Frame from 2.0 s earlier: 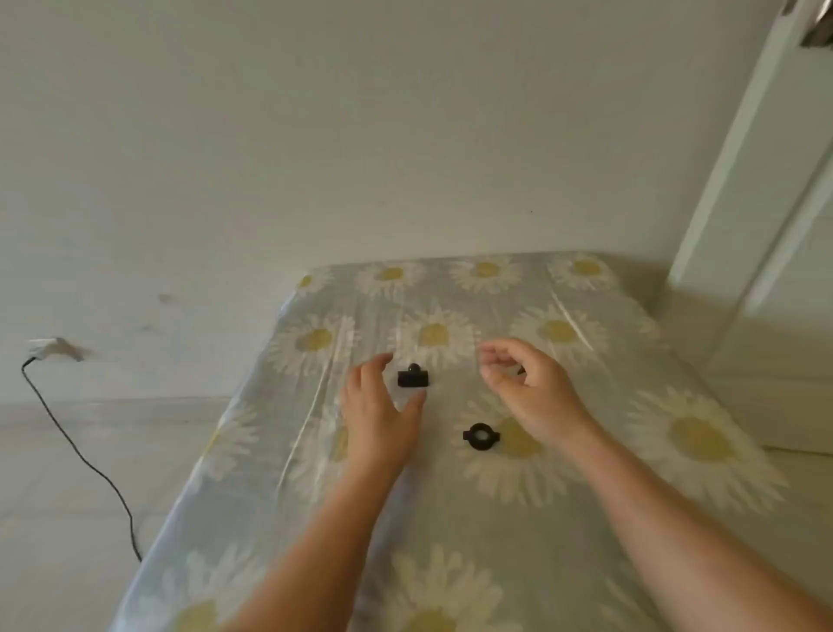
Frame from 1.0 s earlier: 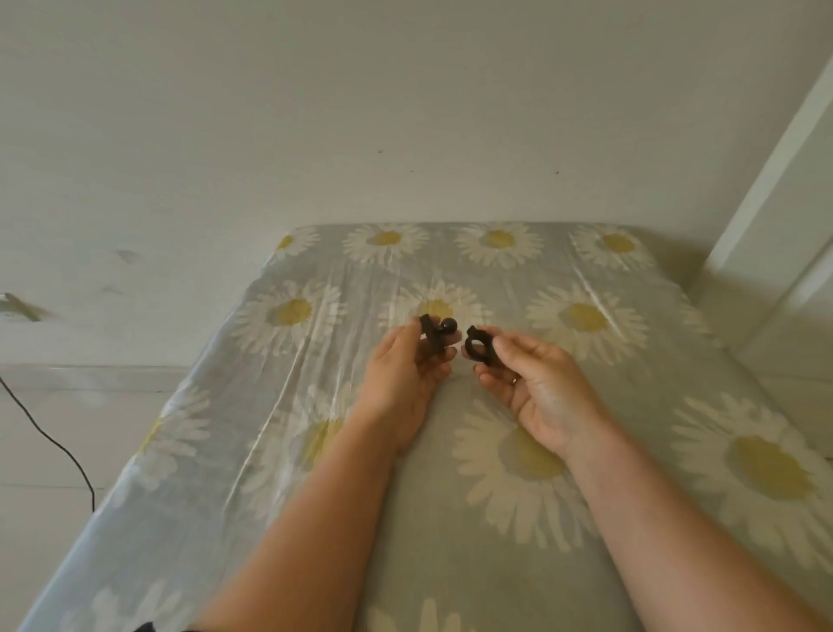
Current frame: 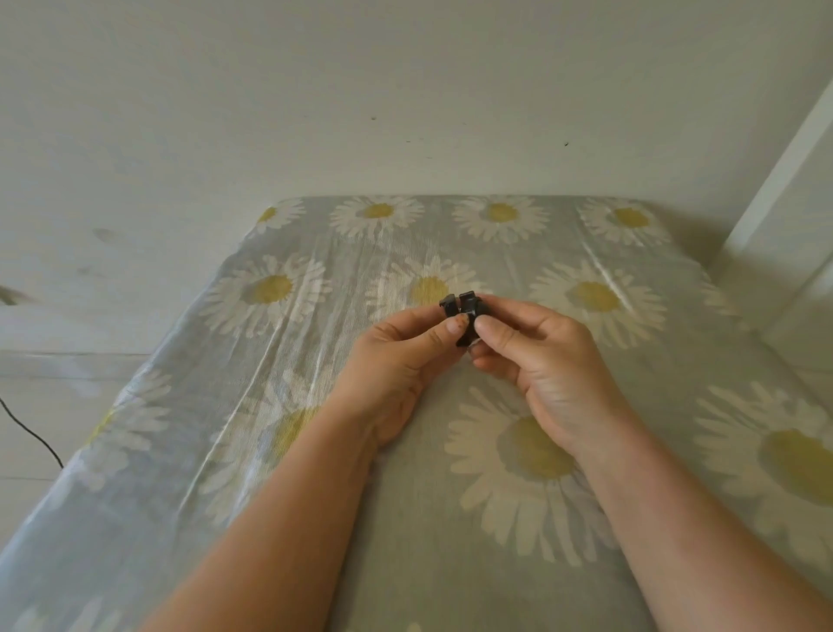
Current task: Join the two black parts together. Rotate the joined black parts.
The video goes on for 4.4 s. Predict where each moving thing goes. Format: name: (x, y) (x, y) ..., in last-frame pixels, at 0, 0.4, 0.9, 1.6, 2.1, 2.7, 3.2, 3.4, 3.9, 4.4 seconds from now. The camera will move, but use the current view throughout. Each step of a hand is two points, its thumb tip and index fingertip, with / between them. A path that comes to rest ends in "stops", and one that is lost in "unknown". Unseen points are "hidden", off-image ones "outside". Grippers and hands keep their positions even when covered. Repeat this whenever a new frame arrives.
black ball-stud base: (450, 309) (448, 303) (433, 295) (446, 310) (454, 318) (461, 342) (461, 343) (461, 344) (465, 347) (457, 329)
black winged ring nut: (470, 317) (468, 314) (450, 304) (466, 321) (473, 333) (481, 356) (480, 359) (480, 359) (481, 359) (473, 341)
black threaded socket mount: hidden hidden (554, 355) (520, 302) (506, 323) (508, 347) (505, 351) (505, 349) (502, 355) (494, 338)
left hand: (459, 327)/(473, 308) (452, 319)/(476, 304) (432, 309)/(457, 295) (453, 322)/(474, 310) (460, 336)/(480, 324) (474, 360)/(477, 347) (473, 363)/(476, 348) (471, 363)/(476, 349) (478, 368)/(479, 353) (466, 353)/(478, 335)
right hand: (473, 324)/(468, 297) (485, 307)/(478, 280) (535, 363)/(518, 334) (519, 316)/(531, 295) (497, 338)/(495, 300) (500, 361)/(492, 328) (498, 365)/(491, 334) (499, 365)/(492, 331) (494, 368)/(489, 336) (488, 352)/(489, 317)

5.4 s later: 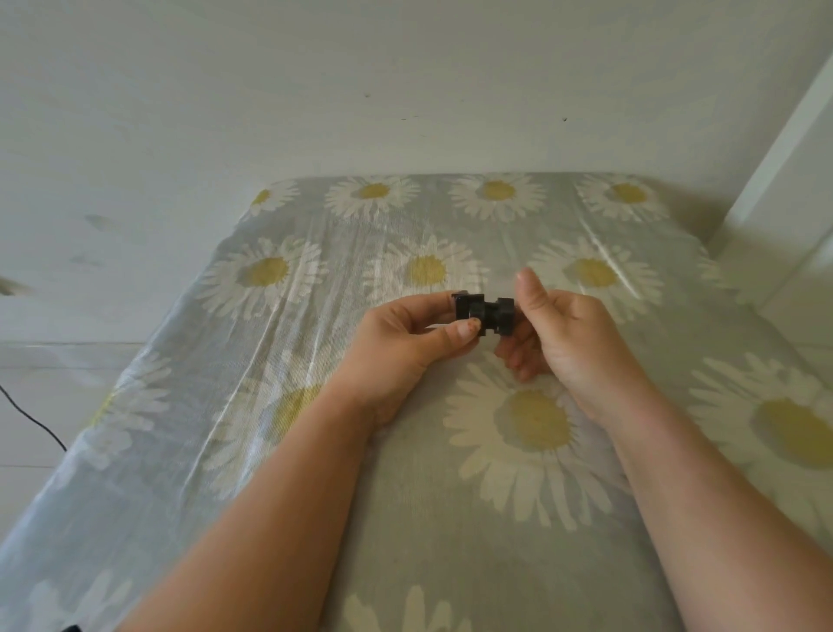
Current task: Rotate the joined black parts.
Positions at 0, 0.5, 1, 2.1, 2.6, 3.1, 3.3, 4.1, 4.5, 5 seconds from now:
black ball-stud base: (461, 306) (455, 303) (474, 313) (460, 305) (452, 298) (455, 298) (458, 301) (452, 294) (449, 294) (457, 299)
black winged ring nut: (478, 311) (471, 308) (491, 320) (477, 309) (468, 301) (472, 302) (475, 304) (468, 298) (466, 300) (474, 304)
black threaded socket mount: (501, 315) (494, 313) (517, 325) (499, 311) (490, 300) (493, 303) stops
left hand: (476, 330)/(478, 304) (473, 323)/(474, 300) (485, 340)/(493, 310) (473, 328)/(475, 299) (464, 318)/(470, 299) (471, 318)/(477, 295) (477, 321)/(479, 295) (466, 315)/(475, 292) (461, 315)/(476, 299) (471, 321)/(480, 295)
right hand: (518, 265)/(494, 317) (497, 294)/(494, 300) (513, 282)/(502, 299) (505, 290)/(497, 314) (484, 311)/(494, 268) (499, 298)/(491, 286) (501, 296)/(494, 296) (500, 287)/(506, 252) (482, 324)/(486, 273) (498, 305)/(493, 286)

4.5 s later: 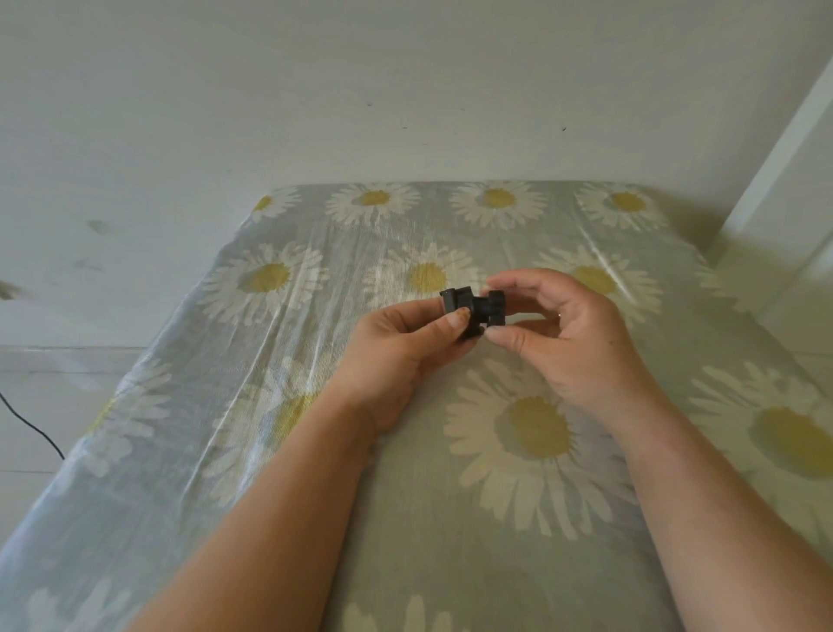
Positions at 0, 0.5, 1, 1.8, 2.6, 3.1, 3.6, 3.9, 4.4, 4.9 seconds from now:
black ball-stud base: (449, 301) (458, 306) (469, 311) (456, 303) (458, 300) (449, 300) (454, 310) (469, 321) (462, 313) (469, 321)
black winged ring nut: (466, 306) (475, 311) (485, 316) (473, 307) (473, 306) (465, 305) (471, 314) (485, 327) (479, 317) (486, 327)
black threaded socket mount: (492, 308) (495, 311) (510, 321) (493, 308) (499, 311) (491, 307) (495, 315) (505, 330) (498, 324) (507, 334)
left hand: (461, 322)/(476, 306) (472, 328)/(480, 302) (480, 333)/(486, 307) (470, 323)/(478, 300) (477, 320)/(475, 294) (461, 321)/(472, 304) (469, 332)/(478, 308) (478, 346)/(484, 314) (480, 336)/(481, 309) (483, 345)/(491, 308)
right hand: (482, 331)/(486, 280) (499, 312)/(493, 293) (523, 274)/(513, 337) (498, 306)/(494, 292) (534, 271)/(499, 295) (487, 328)/(485, 282) (492, 329)/(490, 295) (511, 318)/(493, 310) (507, 308)/(499, 304) (509, 316)/(502, 325)

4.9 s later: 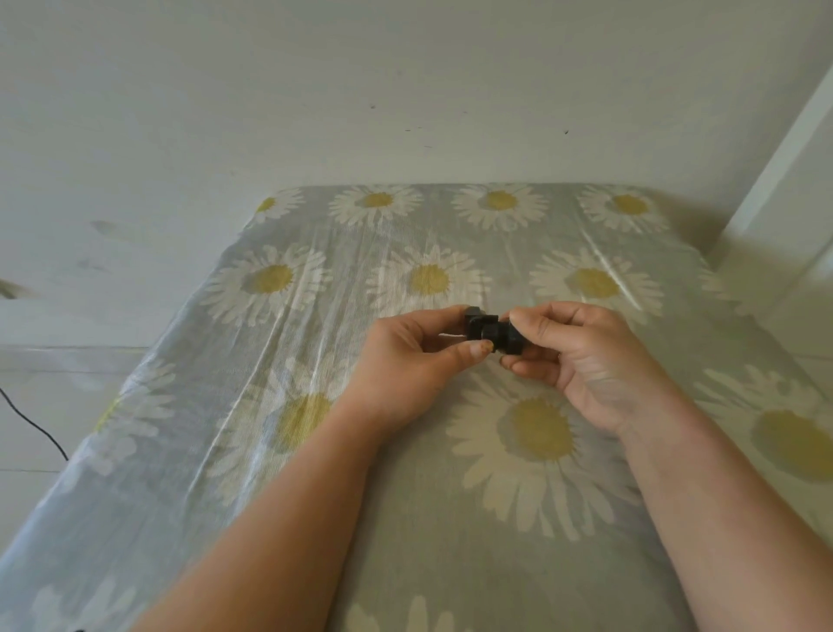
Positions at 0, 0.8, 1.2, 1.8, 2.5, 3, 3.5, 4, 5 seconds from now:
black ball-stud base: (472, 323) (454, 305) (463, 311) (471, 315) (462, 307) (471, 311) (485, 315) (464, 309) (470, 305)
black winged ring nut: (489, 330) (471, 309) (480, 315) (488, 319) (478, 310) (489, 315) (505, 321) (481, 312) (488, 309)
black threaded socket mount: (510, 336) (497, 311) (503, 311) (511, 326) (503, 314) (512, 320) (529, 327) (501, 316) (513, 313)
left hand: (486, 347)/(494, 310) (469, 327)/(483, 310) (476, 334)/(482, 307) (485, 338)/(489, 306) (479, 328)/(482, 302) (484, 334)/(487, 302) (499, 344)/(502, 304) (477, 331)/(481, 302) (484, 328)/(486, 299)
right hand: (512, 318)/(504, 328) (486, 334)/(486, 285) (496, 328)/(504, 293) (515, 302)/(510, 315) (518, 288)/(508, 293) (517, 292)/(510, 322) (530, 279)/(527, 350) (512, 300)/(505, 307) (555, 266)/(518, 304)

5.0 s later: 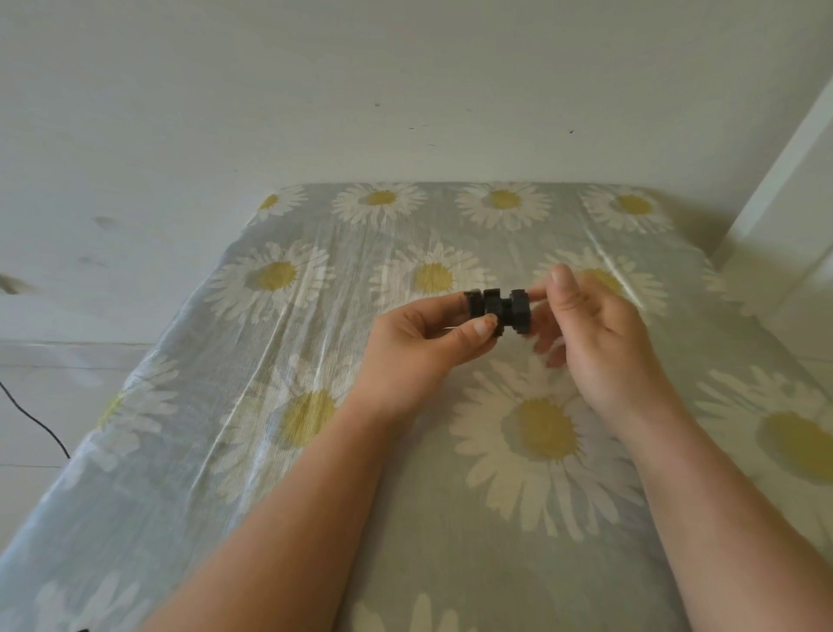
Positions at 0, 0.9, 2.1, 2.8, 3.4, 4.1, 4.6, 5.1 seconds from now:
black ball-stud base: (475, 304) (477, 305) (462, 300) (486, 311) (457, 296) (470, 303) (475, 303) (456, 294)
black winged ring nut: (493, 308) (497, 309) (483, 302) (507, 315) (478, 302) (491, 304) (497, 306) (478, 299)
black threaded socket mount: (518, 311) (519, 314) (505, 299) (530, 319) (501, 299) (514, 306) (522, 308) (500, 297)
left hand: (489, 327)/(492, 298) (492, 328)/(497, 297) (481, 326)/(487, 299) (504, 342)/(502, 303) (469, 317)/(486, 308) (488, 328)/(493, 298) (491, 330)/(498, 299) (464, 313)/(486, 311)
right hand: (562, 264)/(523, 303) (528, 282)/(514, 304) (512, 304)/(507, 280) (548, 274)/(537, 333) (495, 325)/(499, 267) (520, 297)/(512, 303) (563, 262)/(525, 315) (498, 318)/(505, 268)

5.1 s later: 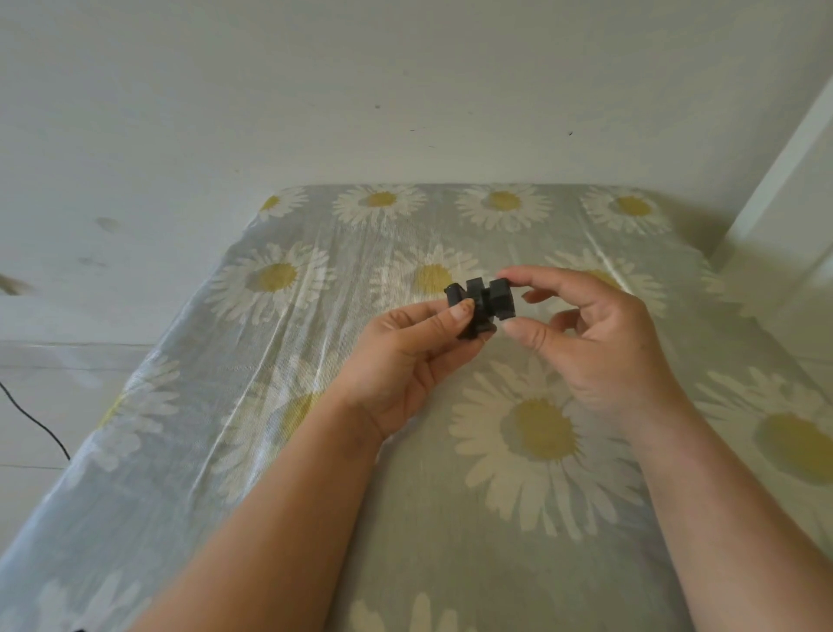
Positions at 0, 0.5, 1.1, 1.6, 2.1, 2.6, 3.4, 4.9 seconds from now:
black ball-stud base: (456, 296) (468, 299) (466, 294) (457, 293) (466, 298) (479, 304) (456, 293) (451, 286)
black winged ring nut: (478, 301) (491, 300) (491, 297) (480, 298) (490, 300) (503, 310) (479, 300) (477, 292)
black threaded socket mount: (500, 298) (513, 299) (514, 297) (503, 298) (514, 296) (525, 315) (500, 300) (498, 292)
left hand: (464, 314)/(485, 312) (483, 325)/(489, 296) (482, 322)/(487, 291) (466, 314)/(484, 307) (480, 322)/(489, 295) (494, 336)/(495, 295) (463, 312)/(484, 307) (461, 310)/(480, 301)
right hand: (498, 320)/(504, 270) (520, 299)/(516, 267) (538, 277)/(520, 266) (497, 321)/(504, 261) (512, 307)/(509, 274) (525, 291)/(515, 321) (500, 318)/(500, 265) (499, 319)/(507, 255)

